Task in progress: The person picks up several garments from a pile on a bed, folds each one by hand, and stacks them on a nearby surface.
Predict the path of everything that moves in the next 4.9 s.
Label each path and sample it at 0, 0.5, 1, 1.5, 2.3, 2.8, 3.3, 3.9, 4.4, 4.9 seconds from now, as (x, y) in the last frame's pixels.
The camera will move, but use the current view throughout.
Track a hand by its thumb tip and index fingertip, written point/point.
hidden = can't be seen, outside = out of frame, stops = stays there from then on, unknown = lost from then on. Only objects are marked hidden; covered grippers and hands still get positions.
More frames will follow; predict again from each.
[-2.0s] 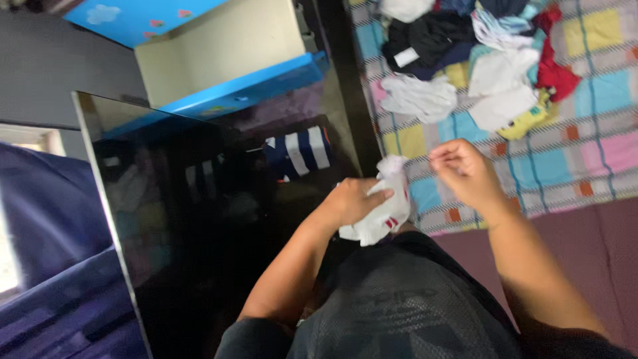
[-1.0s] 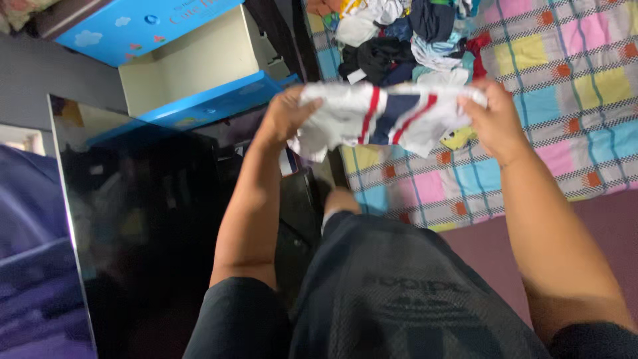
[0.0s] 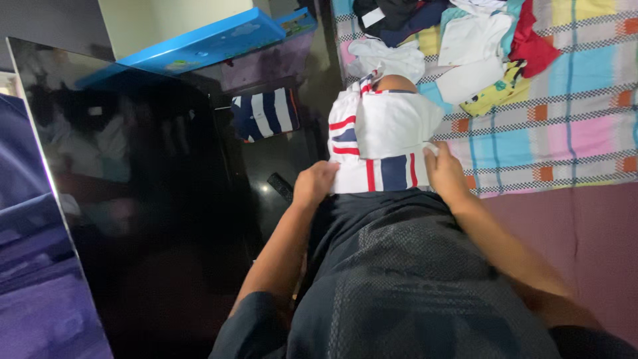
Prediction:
white polo shirt with red and navy stripes: (382, 138) (365, 135) (365, 142) (366, 143) (355, 142) (339, 141) (369, 155) (372, 162) (351, 171) (431, 153)
left hand: (334, 166)/(326, 169) (330, 119)/(330, 116) (360, 157)/(369, 150) (333, 179)/(340, 170) (316, 107)/(321, 110) (312, 131)/(313, 109) (364, 166)/(368, 156) (334, 153)/(342, 154) (322, 172)/(323, 142) (391, 159)/(380, 149)
right hand: (428, 150)/(436, 144) (379, 174)/(373, 155) (389, 140)/(392, 117) (406, 153)/(409, 147) (381, 129)/(384, 114) (388, 153)/(375, 135) (410, 142)/(395, 132) (408, 156)/(421, 141) (362, 223)/(356, 163) (410, 177)/(391, 169)

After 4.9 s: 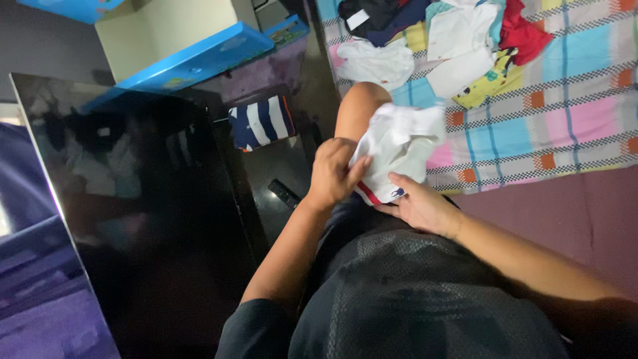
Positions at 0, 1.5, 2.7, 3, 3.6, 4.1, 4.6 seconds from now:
white polo shirt with red and navy stripes: (397, 152) (347, 158) (264, 152) (267, 152) (276, 152) stops
small plain white top: (461, 73) (461, 73) (461, 73) (461, 73) (465, 73) (459, 69) (438, 102)
left hand: (370, 158)/(359, 149) (331, 162)/(331, 151) (296, 141)/(282, 134) (300, 143)/(282, 132) (381, 95)/(384, 89) (429, 94)/(444, 71) (405, 106)/(402, 97)
right hand: (394, 174)/(376, 167) (365, 180)/(353, 161) (347, 103)/(348, 99) (389, 67)/(389, 66) (441, 92)/(448, 93) (446, 86)/(446, 83) (453, 100)/(447, 101)

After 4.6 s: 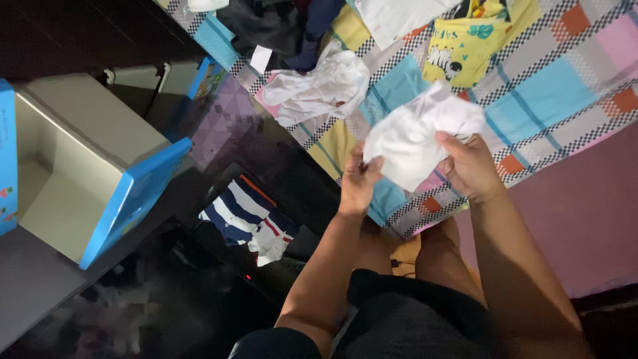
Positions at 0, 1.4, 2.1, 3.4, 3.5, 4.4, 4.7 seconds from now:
small plain white top: (421, 135) hidden (400, 127) stops
white crew-neck T-shirt: (401, 15) (405, 109) (310, 224) (390, 170) (410, 166) (566, 84) (566, 84)
left hand: (378, 162)/(369, 144) (386, 142)/(379, 133) (298, 244)/(300, 232) (369, 189)/(364, 158) (387, 186)/(382, 154) (384, 140)/(387, 131) (378, 37)/(365, 30)
right hand: (442, 131)/(434, 131) (418, 127)/(412, 111) (336, 199)/(336, 187) (411, 200)/(411, 177) (430, 200)/(429, 177) (526, 157)/(530, 153) (471, 153)/(470, 149)

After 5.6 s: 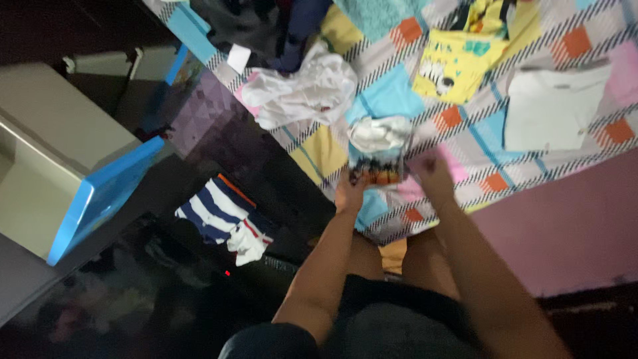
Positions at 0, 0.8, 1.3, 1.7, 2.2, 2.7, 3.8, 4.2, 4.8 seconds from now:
top with orange palm-tree print: (378, 162) (365, 158) hidden hidden hidden hidden hidden hidden hidden
yellow zebra-print top: (458, 66) (417, 120) hidden hidden hidden hidden hidden hidden hidden
yellow tank top with black trim: (482, 17) (413, 103) (387, 160) (377, 148) (372, 120) stops
pale grey top with lettering: hidden (464, 56) (464, 56) (464, 56) (464, 55) (445, 117) (382, 156) (375, 156) (375, 156)
teal Calvin Klein T-shirt: (384, 14) (384, 14) (384, 14) (384, 14) (384, 14) (384, 14) (384, 14) (391, 14) (411, 167)
left hand: (364, 175)/(352, 172) (422, 143)/(411, 128) (369, 165)/(371, 157) (367, 174)/(361, 159) (396, 169)/(394, 141) (395, 147)/(390, 131) (376, 84)/(364, 78) (369, 15)/(360, 12) (390, 183)/(391, 174)
right hand: (416, 167)/(422, 156) (406, 174)/(407, 160) (406, 189)/(412, 169) (393, 176)/(393, 165) (461, 90)/(471, 83) (426, 152)/(430, 137) (389, 187)/(390, 174) (410, 159)/(412, 151) (428, 191)/(435, 172)

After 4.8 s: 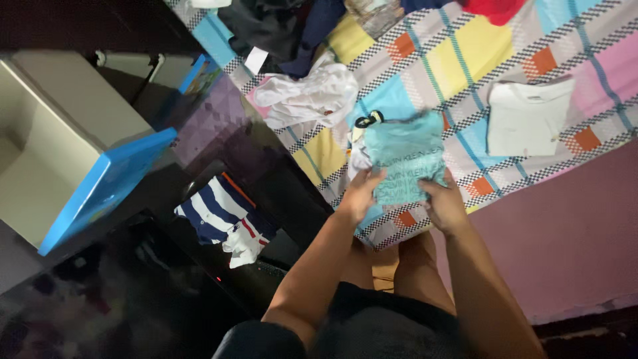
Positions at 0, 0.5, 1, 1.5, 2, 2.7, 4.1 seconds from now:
teal Calvin Klein T-shirt: (405, 160) (549, 96) (532, 109) stops
light blue top: hidden hidden hidden hidden hidden (496, 129) (396, 137)
light blue top: hidden hidden hidden hidden hidden (473, 153) (447, 148)
white top with black collar: hidden hidden hidden hidden hidden (506, 110) (477, 127)
left hand: (386, 172)/(386, 169) (508, 122)/(507, 108) outside outside unknown
right hand: (420, 181)/(426, 166) (559, 142)/(583, 127) (518, 177)/(525, 168) (492, 160)/(500, 150) (451, 132)/(454, 123) (487, 144)/(465, 134) (401, 187)/(402, 159)

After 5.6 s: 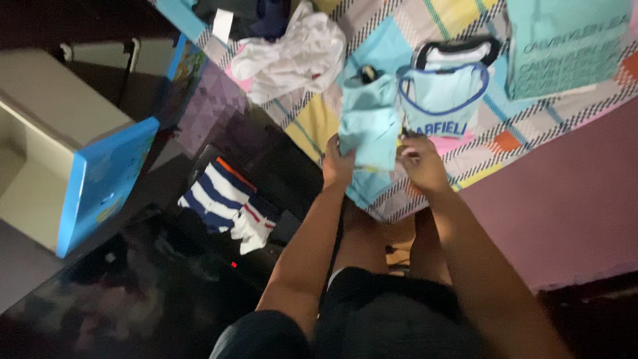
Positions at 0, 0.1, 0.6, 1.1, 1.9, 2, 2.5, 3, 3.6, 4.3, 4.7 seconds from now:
light blue top: (370, 132) (370, 128) (370, 107) (370, 107) (370, 107) (370, 107) hidden hidden hidden hidden hidden
light blue Garfield tank top: (443, 102) (443, 102) (440, 103) (370, 145) (357, 152) (357, 152) (357, 152) (357, 152) hidden hidden hidden
white top with black collar: (456, 54) (456, 54) (456, 54) (456, 54) (448, 116) (441, 116) (378, 104) (373, 139) (377, 101) (376, 84) (324, 186)
white tank top with yellow label: hidden hidden hidden hidden hidden hidden (462, 147) (482, 161) (371, 140) (377, 120) (339, 223)
left hand: (354, 147)/(338, 130) (358, 151)/(343, 129) (395, 135)/(391, 109) (363, 149)/(336, 123) (426, 158)/(422, 129) (444, 182)/(446, 132) (356, 128)/(361, 122) (375, 191)/(369, 160) (350, 146)/(333, 124) (366, 125)/(336, 106) (327, 215)/(336, 196)
right hand: (405, 155)/(403, 138) (431, 147)/(433, 137) (446, 127)/(448, 120) (404, 156)/(410, 144) (458, 145)/(457, 137) (473, 136)/(459, 124) (491, 168)/(470, 153) (506, 189)/(493, 149) (392, 172)/(405, 159) (383, 136)/(391, 109) (352, 230)/(339, 218)

